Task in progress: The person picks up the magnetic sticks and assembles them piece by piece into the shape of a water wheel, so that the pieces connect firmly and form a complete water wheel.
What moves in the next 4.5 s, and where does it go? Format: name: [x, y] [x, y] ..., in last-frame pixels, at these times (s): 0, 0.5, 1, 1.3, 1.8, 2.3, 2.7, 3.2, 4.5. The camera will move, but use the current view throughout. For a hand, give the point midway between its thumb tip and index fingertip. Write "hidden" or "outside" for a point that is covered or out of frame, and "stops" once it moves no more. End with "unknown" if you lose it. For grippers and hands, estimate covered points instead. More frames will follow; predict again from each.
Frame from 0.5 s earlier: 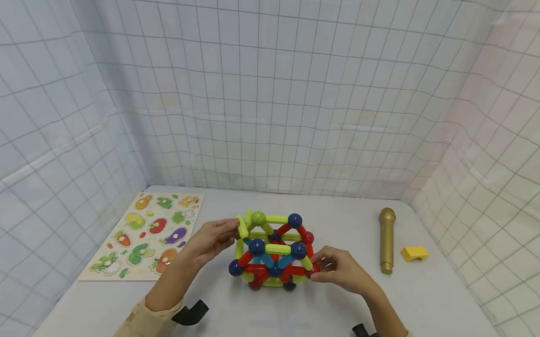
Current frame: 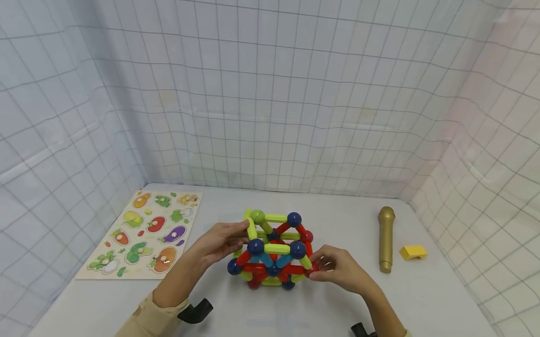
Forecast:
short lime-green magnetic stick: [248, 214] [248, 214] [248, 214] [248, 214] [246, 208] [244, 202] [243, 198] [295, 229] [294, 235]
left hand: [243, 226] [247, 228] [215, 200] [219, 181] [255, 214] [240, 213] [240, 188] [292, 214] unknown

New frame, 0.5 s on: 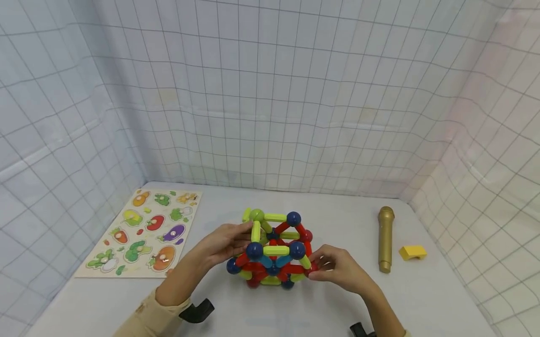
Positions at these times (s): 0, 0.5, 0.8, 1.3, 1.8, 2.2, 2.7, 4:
short lime-green magnetic stick: [246, 215] [246, 215] [246, 215] [245, 208] [244, 202] [243, 198] [295, 229] [294, 234]
left hand: [246, 227] [214, 199] [219, 180] [255, 214] [240, 212] [240, 188] [291, 213] unknown

